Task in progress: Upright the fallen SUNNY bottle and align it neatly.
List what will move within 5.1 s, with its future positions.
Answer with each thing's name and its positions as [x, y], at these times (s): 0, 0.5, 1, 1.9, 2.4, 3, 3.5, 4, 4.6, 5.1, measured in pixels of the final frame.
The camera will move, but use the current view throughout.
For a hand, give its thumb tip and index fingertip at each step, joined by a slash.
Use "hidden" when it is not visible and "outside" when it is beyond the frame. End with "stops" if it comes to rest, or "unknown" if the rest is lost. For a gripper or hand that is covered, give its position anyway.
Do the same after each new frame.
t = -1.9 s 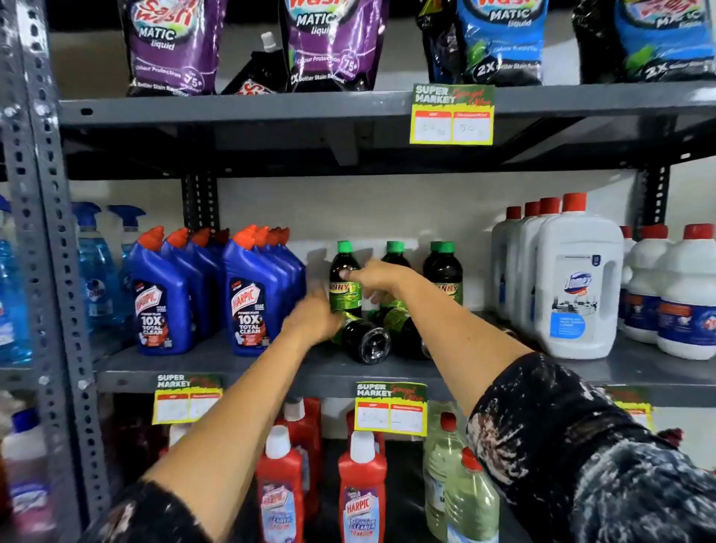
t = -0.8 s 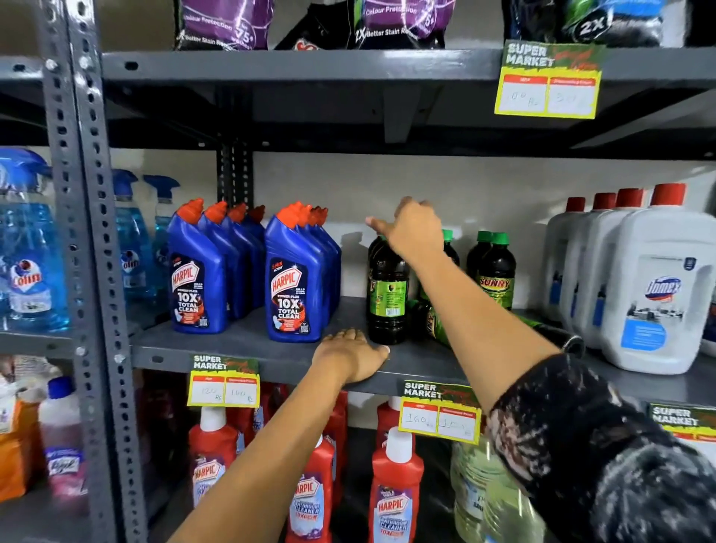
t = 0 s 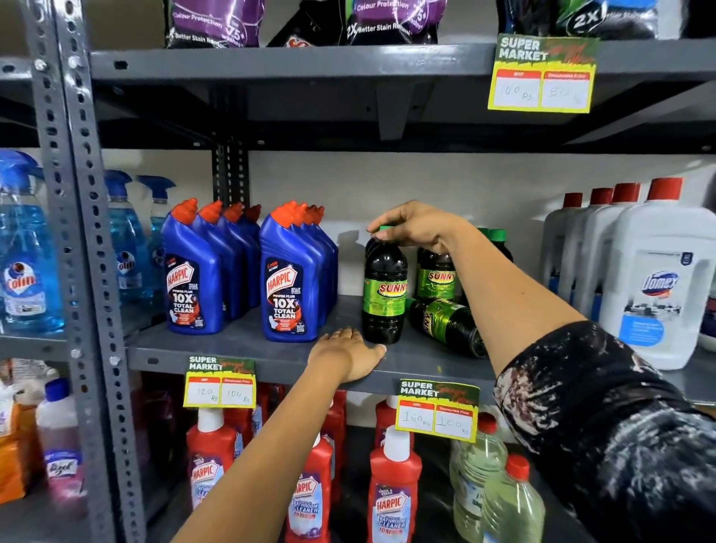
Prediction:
dark SUNNY bottle with green cap: [447, 324] [448, 325] [443, 288] [447, 292] stops
dark SUNNY bottle with green cap: [553, 343] [553, 343] [553, 343] [553, 343] [553, 343] [498, 298] [512, 296] stops
left hand: [383, 344]/[353, 327] [391, 344]/[356, 327] [408, 352]/[355, 325] [368, 348]/[361, 371] [368, 347]/[359, 369] [365, 350]/[358, 368] [371, 353]/[363, 363] stops
right hand: [381, 240]/[370, 234] [420, 310]/[436, 297] [422, 265]/[454, 251] [437, 235]/[448, 224] [469, 256]/[477, 241] [477, 291]/[522, 261] [500, 215]/[520, 217] [499, 239]/[505, 233] [508, 238]/[517, 231] [451, 246]/[438, 236]

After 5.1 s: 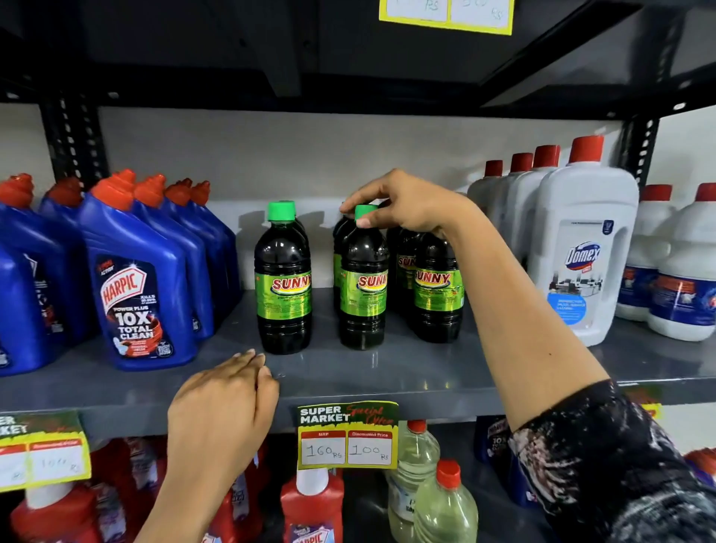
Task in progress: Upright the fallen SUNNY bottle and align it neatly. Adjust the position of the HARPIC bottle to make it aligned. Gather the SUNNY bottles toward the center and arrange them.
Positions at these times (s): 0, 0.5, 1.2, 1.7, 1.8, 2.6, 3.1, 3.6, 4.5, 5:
blue HARPIC bottle with orange cap: [16, 297] [16, 297] outside outside outside outside stops
left hand: [262, 376]/[256, 388] [265, 377]/[260, 387] [45, 359]/outside [51, 339]/outside [50, 340]/outside [49, 340]/outside [300, 330]/[261, 293] [310, 343]/[288, 310] [307, 353]/[277, 311] [307, 351]/[273, 309]
right hand: [361, 226]/[345, 213] [352, 224]/[349, 210] [131, 375]/[175, 314] [145, 368]/[163, 326] [146, 368]/[162, 327] [171, 380]/[192, 339] [356, 351]/[388, 321] [348, 345]/[384, 310] stops

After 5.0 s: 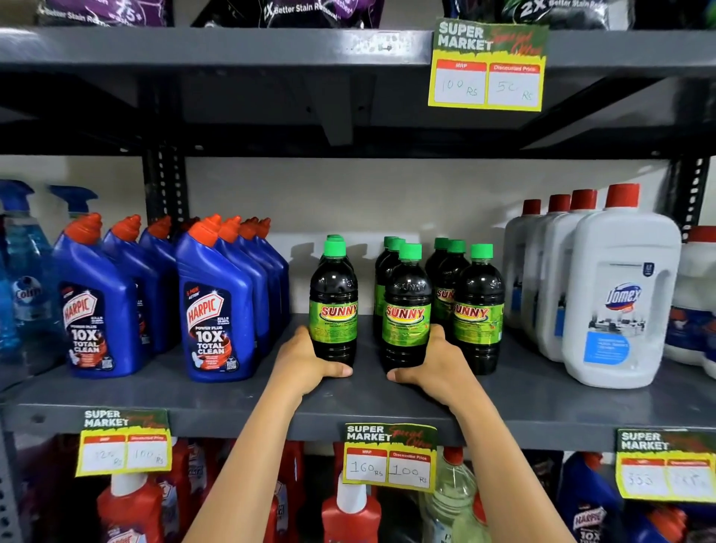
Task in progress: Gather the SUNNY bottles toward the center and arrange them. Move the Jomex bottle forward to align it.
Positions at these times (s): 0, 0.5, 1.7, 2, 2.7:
dark SUNNY bottle with green cap: [406, 312] [405, 312] [405, 310] [407, 310] [421, 313]
left hand: [351, 373]/[321, 333] [346, 331]/[311, 309] [423, 374]/[390, 339] [426, 374]/[388, 339] [598, 388]/[549, 359]
right hand: [388, 375]/[419, 339] [460, 354]/[503, 328] [465, 374]/[482, 335] [465, 375]/[484, 335] [712, 385]/outside

